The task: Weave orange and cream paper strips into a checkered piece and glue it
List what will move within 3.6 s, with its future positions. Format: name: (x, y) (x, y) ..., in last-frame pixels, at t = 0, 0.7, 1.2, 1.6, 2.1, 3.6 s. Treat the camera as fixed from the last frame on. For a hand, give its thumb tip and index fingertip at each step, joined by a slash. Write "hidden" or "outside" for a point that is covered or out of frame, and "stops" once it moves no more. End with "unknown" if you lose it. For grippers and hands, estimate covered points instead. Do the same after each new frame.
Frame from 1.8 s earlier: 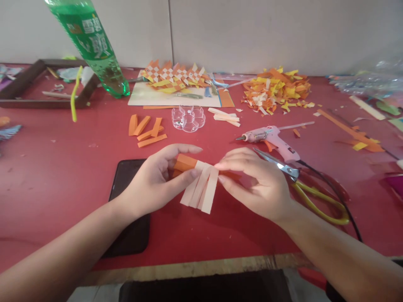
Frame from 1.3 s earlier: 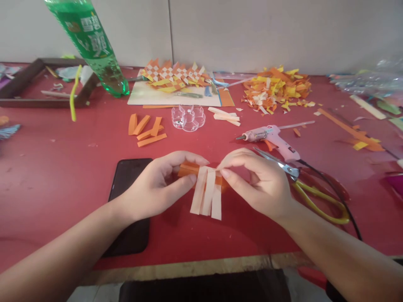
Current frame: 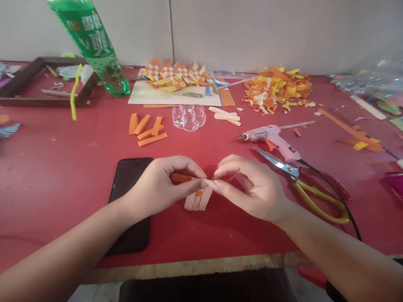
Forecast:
orange and cream woven paper strips: (200, 190) (200, 185) (199, 187) (199, 185) (203, 182) (203, 188)
left hand: (206, 180)/(202, 181) (206, 177)/(196, 178) (210, 184)/(198, 184) (187, 150)/(201, 170) (204, 168)/(199, 167) (204, 174)/(204, 164)
right hand: (221, 183)/(218, 179) (225, 179)/(221, 175) (210, 188)/(210, 187) (213, 181)/(213, 183) (216, 177)/(214, 178) (216, 180)/(208, 180)

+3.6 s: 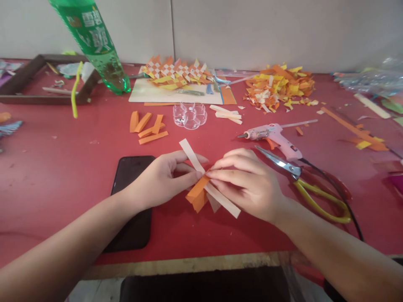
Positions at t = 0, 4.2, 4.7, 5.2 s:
orange and cream woven paper strips: (204, 186) (213, 174) stops
pink hot glue gun: (272, 134) hidden (257, 173) (261, 176)
left hand: (205, 173)/(205, 162) (201, 201)/(210, 186) (200, 200)/(209, 186) (201, 203)/(212, 186)

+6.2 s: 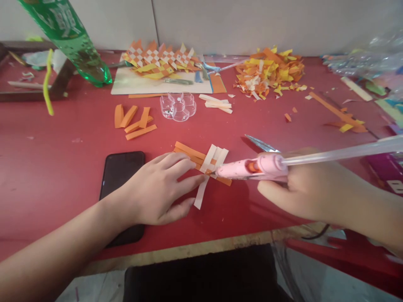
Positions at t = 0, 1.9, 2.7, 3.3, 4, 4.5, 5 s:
orange and cream woven paper strips: (207, 166) (209, 165) (207, 168) (207, 169) (206, 173) stops
pink hot glue gun: (257, 168) (282, 112) (266, 125) stops
left hand: (192, 199)/(204, 178) (180, 183)/(194, 175) (176, 165)/(177, 158) (179, 175)/(180, 166) (187, 175)/(186, 172) (185, 181)/(192, 180) (187, 184)/(203, 171)
right hand: (266, 175)/(256, 178) (281, 121)/(291, 125) (222, 163)/(208, 168) (221, 161)/(207, 168) (212, 172)/(200, 161) (218, 178)/(202, 178) (225, 181)/(207, 181)

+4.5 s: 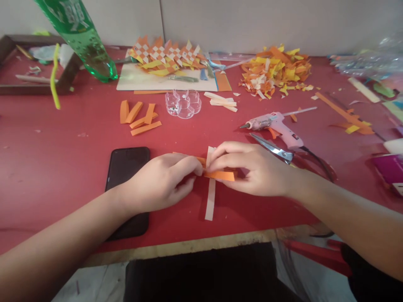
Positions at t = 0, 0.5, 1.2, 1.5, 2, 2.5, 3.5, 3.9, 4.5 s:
left hand: (189, 177)/(196, 176) (192, 180)/(208, 168) (192, 182)/(206, 177) (192, 184)/(209, 173) (195, 189)/(210, 179) (196, 190)/(214, 177) (194, 196)/(217, 177) (195, 199)/(215, 179) (197, 201)/(218, 178)
right hand: (223, 175)/(207, 174) (230, 179)/(212, 177) (221, 173)/(229, 173) (221, 171)/(229, 171) (226, 166)/(227, 158) (224, 167)/(223, 153) (226, 164)/(225, 145) (230, 165)/(225, 166) (229, 176)/(221, 173)

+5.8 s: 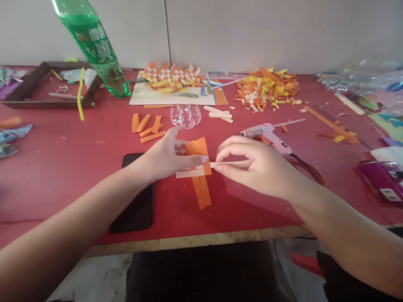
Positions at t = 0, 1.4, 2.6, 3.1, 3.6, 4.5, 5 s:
orange and cream woven paper strips: (199, 168) (196, 162) (188, 147) (190, 147) (190, 150) (190, 151) (178, 138)
pink hot glue gun: (267, 133) (264, 133) hidden (232, 168) (233, 168) (234, 168) (233, 144)
left hand: (208, 161)/(192, 131) (200, 150)/(193, 156) (186, 140)/(184, 141) (186, 141)/(191, 140) (189, 141)/(192, 140) (189, 143)/(194, 142) (171, 133)/(173, 131)
right hand: (218, 165)/(220, 168) (265, 140)/(277, 148) unknown

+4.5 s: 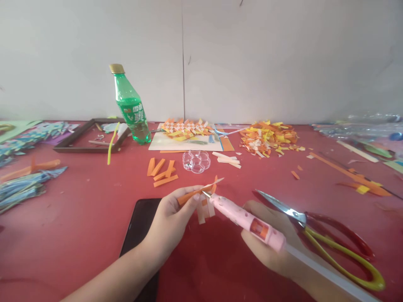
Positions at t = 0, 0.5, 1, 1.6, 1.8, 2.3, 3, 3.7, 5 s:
orange and cream woven paper strips: (201, 201) (190, 186) (200, 197) (223, 239) (222, 238) (221, 238) (222, 213) (225, 220) (219, 225)
pink hot glue gun: (249, 223) (245, 194) (243, 197) (240, 193) stops
left hand: (201, 193)/(205, 191) (184, 182)/(185, 178) (193, 188)/(193, 186) (225, 226)/(231, 220) (224, 222)/(228, 217) (224, 218)/(224, 219) (215, 211)/(206, 203) (220, 216)/(215, 227) (214, 214)/(212, 209)
right hand: (247, 225)/(261, 233) (245, 211)/(246, 205) (248, 197)/(260, 211) (240, 235)/(229, 233) (235, 239)/(224, 233) (240, 251)/(224, 236) (234, 225)/(246, 236) (246, 221)/(251, 233) (237, 230)/(233, 232)

